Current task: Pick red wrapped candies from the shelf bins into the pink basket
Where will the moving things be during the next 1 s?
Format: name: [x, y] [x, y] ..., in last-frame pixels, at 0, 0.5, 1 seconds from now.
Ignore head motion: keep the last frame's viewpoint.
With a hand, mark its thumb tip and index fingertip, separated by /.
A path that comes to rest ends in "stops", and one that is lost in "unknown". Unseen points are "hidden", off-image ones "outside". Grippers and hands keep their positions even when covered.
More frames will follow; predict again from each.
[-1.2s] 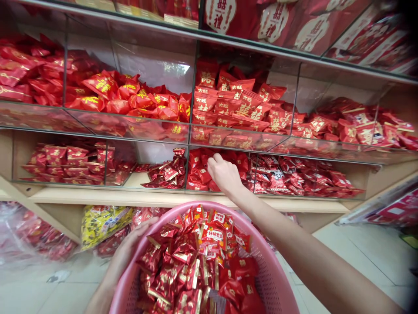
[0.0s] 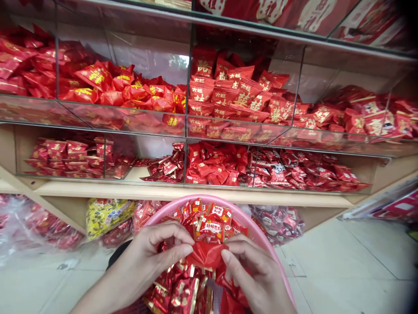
red wrapped candy: [208, 256] [216, 264] [232, 241]
left hand: [193, 249]/[196, 252] [193, 252]/[192, 263] [213, 254]/[218, 262]
right hand: [227, 255]/[227, 272] [234, 258]/[234, 273] [243, 259]/[240, 229]

